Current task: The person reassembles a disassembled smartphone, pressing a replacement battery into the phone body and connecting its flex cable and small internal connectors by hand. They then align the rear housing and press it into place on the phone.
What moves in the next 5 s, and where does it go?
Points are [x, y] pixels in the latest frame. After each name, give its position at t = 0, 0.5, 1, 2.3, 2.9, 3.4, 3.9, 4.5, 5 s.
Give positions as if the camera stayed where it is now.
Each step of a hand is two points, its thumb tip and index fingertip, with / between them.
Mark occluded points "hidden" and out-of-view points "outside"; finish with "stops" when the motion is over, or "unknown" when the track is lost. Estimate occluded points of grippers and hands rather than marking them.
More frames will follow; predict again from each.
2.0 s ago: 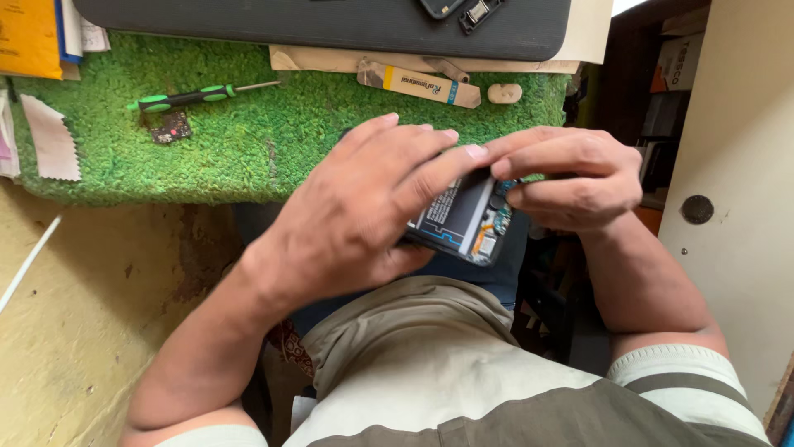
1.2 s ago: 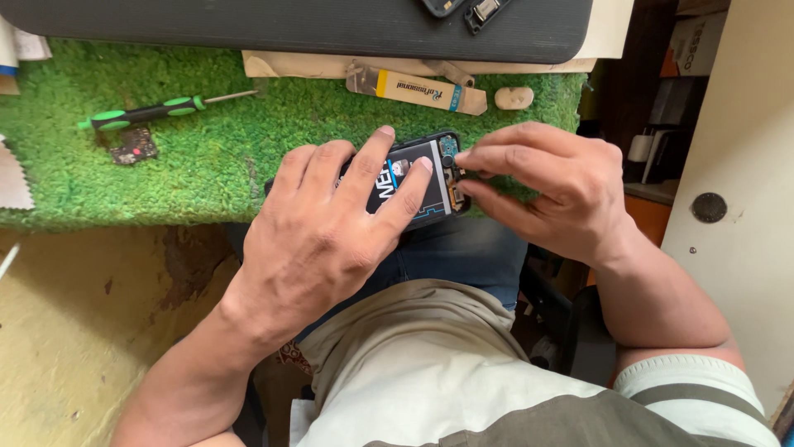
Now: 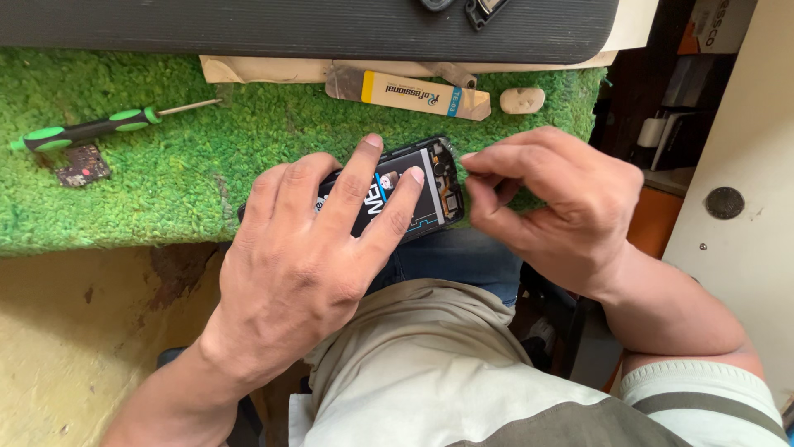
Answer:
small blue-green circuit board: [458, 161] [464, 146] [465, 152] [450, 157] [444, 152] stops
left hand: [373, 230]/[402, 170] [376, 229]/[417, 158] [373, 229]/[414, 148] [380, 244]/[414, 138] [381, 242]/[417, 137] [381, 226]/[418, 134] [381, 217]/[417, 135] stops
right hand: [468, 171]/[472, 152] [488, 158]/[483, 138] [477, 174]/[480, 170] [463, 179]/[498, 168] [467, 178]/[462, 165] [465, 182]/[459, 160] [457, 180]/[487, 157] [457, 178]/[475, 131] [459, 167]/[457, 144]

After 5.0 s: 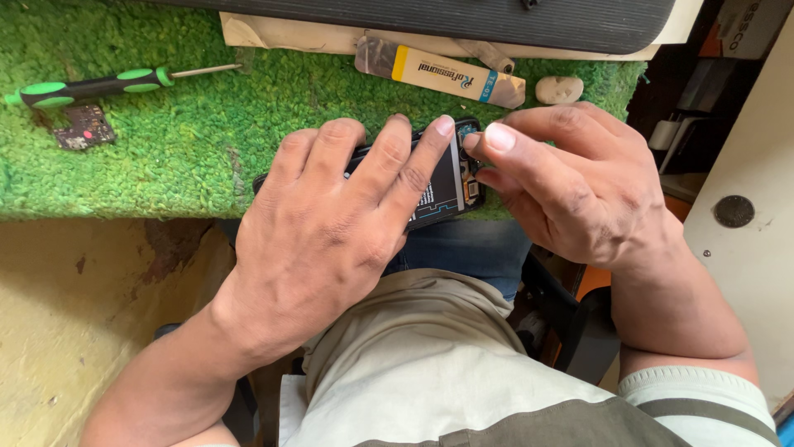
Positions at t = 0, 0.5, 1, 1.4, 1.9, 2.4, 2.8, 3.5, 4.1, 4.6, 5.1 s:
opened black smartphone: [387, 181] [387, 179] [388, 181] [386, 180] [386, 180] [385, 182] [383, 181] [384, 181] [384, 180] [413, 197] [413, 208]
small blue-green circuit board: [468, 140] [468, 141] [469, 140] [469, 140] [468, 141] [466, 141] [467, 139] [469, 140] [471, 145] [498, 166] [510, 183]
left hand: [397, 200]/[440, 122] [392, 200]/[437, 126] [394, 202]/[442, 118] [393, 198]/[439, 122] [391, 211]/[439, 122] [391, 208]/[439, 122] [391, 199]/[437, 120] [392, 199]/[436, 122] [391, 202]/[434, 123] [423, 210]/[476, 143] [434, 223]/[485, 157]
right hand: [479, 157]/[489, 131] [479, 166]/[527, 103] [476, 166]/[526, 113] [475, 162]/[503, 127] [475, 167]/[540, 99] [483, 175]/[526, 117] [485, 166]/[497, 123] [477, 168]/[520, 102] [505, 153]/[570, 67] [506, 163]/[505, 135] [515, 174]/[525, 162]

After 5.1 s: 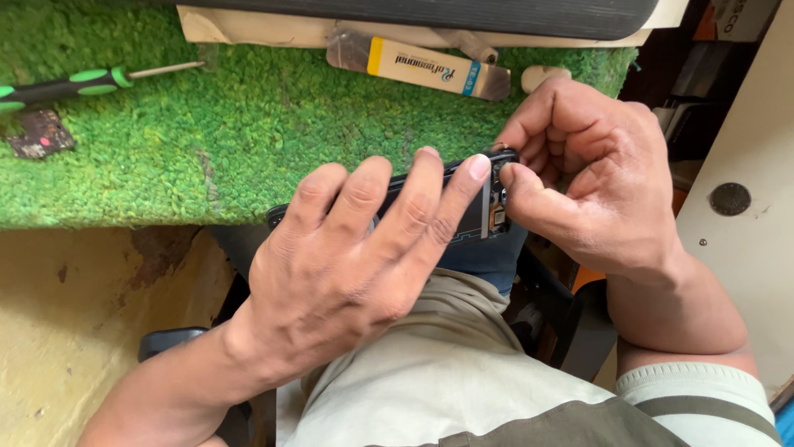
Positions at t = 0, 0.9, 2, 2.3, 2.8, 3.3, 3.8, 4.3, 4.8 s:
opened black smartphone: [399, 206] [416, 222] [418, 229] [413, 227] [406, 202] [400, 200] [396, 205] [373, 152] [368, 159]
small blue-green circuit board: [500, 178] [510, 192] [513, 195] [515, 197] [505, 181] [500, 198] [511, 210] [480, 236] [471, 258]
left hand: [420, 222]/[470, 152] [430, 247]/[486, 189] [439, 250]/[491, 204] [435, 250]/[500, 216] [442, 233]/[499, 201] [440, 247]/[498, 225] [454, 260]/[495, 238] [423, 272]/[451, 246] [419, 288]/[440, 258]
right hand: [505, 168]/[515, 156] [515, 178]/[521, 171] [519, 201]/[517, 172] [528, 203]/[522, 166] [518, 195]/[513, 144] [510, 191]/[519, 169] [526, 195]/[528, 180] [482, 240]/[508, 185] [473, 232]/[490, 214]

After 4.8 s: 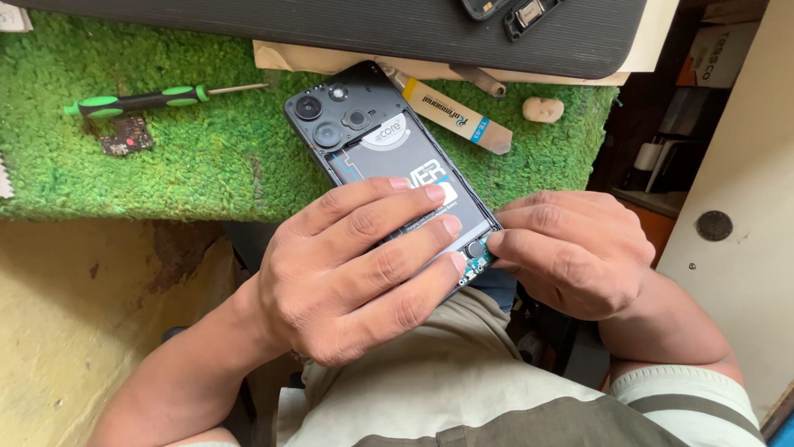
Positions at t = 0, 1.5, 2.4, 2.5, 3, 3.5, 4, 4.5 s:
opened black smartphone: [392, 171] [389, 173] [395, 176] [399, 171] [423, 199] [469, 219] [471, 191] [457, 213]
small blue-green circuit board: [478, 262] [478, 254] [492, 233] [496, 219] [492, 187] [465, 158] [451, 136] [443, 153]
left hand: [432, 283]/[452, 255] [432, 295]/[455, 265] [446, 272]/[464, 256] [444, 259]/[481, 239] [433, 205]/[427, 147] [452, 173]/[457, 155] [429, 160]/[424, 156] [425, 171]/[421, 168]
right hand: [480, 240]/[495, 223] [476, 262]/[510, 230] [506, 245]/[528, 176] [517, 254]/[520, 161] [497, 203]/[515, 151] [487, 148]/[502, 143] [420, 238]/[474, 156] [537, 125]/[556, 121]

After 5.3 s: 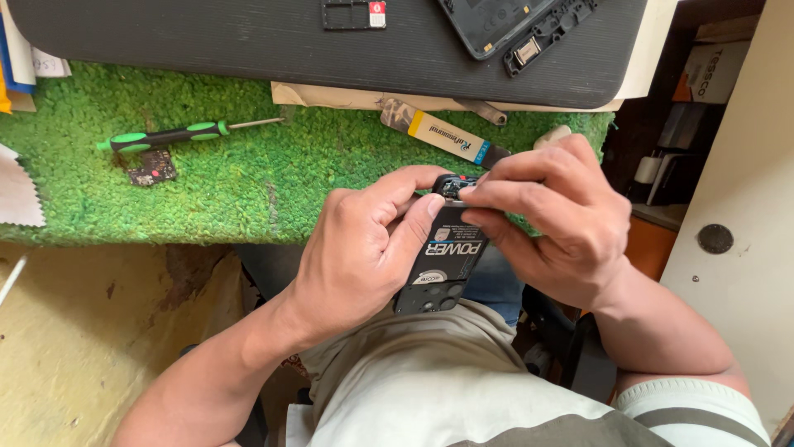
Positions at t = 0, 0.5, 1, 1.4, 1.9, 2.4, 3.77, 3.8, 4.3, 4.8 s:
opened black smartphone: [447, 248] [445, 251] [447, 245] [444, 214] [440, 215] [440, 218] [442, 220] [442, 220] [440, 222] [439, 226]
small blue-green circuit board: [454, 190] [454, 194] [457, 192] [477, 156] [450, 151] [452, 154] [448, 156] [449, 156] [450, 159] [450, 163]
left hand: [438, 199]/[455, 179] [442, 203]/[453, 181] [440, 200]/[455, 176] [422, 158]/[432, 133] [424, 167]/[432, 146] [425, 167]/[434, 146] [427, 166]/[434, 148] [426, 165]/[435, 148] [427, 171]/[434, 152] [426, 171]/[435, 155]
right hand: [471, 214]/[478, 196] [464, 201]/[474, 176] [473, 192]/[487, 182] [496, 162]/[504, 145] [480, 148]/[486, 135] [477, 149]/[485, 137] [471, 142]/[479, 135] [472, 144]/[480, 137] [474, 146]/[481, 138] [482, 149]/[481, 146]

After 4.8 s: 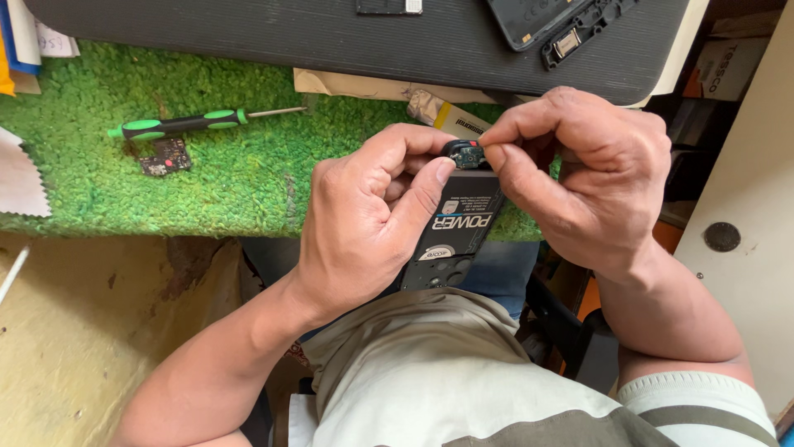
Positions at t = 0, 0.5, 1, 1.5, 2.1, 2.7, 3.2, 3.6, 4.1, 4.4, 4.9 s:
right hand: [503, 143]/[502, 139] [491, 143]/[498, 136] [488, 144]/[497, 137] [491, 146]/[497, 141] [490, 149]/[498, 142] [486, 159]/[495, 146] [490, 159]/[496, 148] [492, 155]/[496, 147] [487, 165]/[497, 153] [486, 163]/[495, 151] [480, 167]/[492, 153]

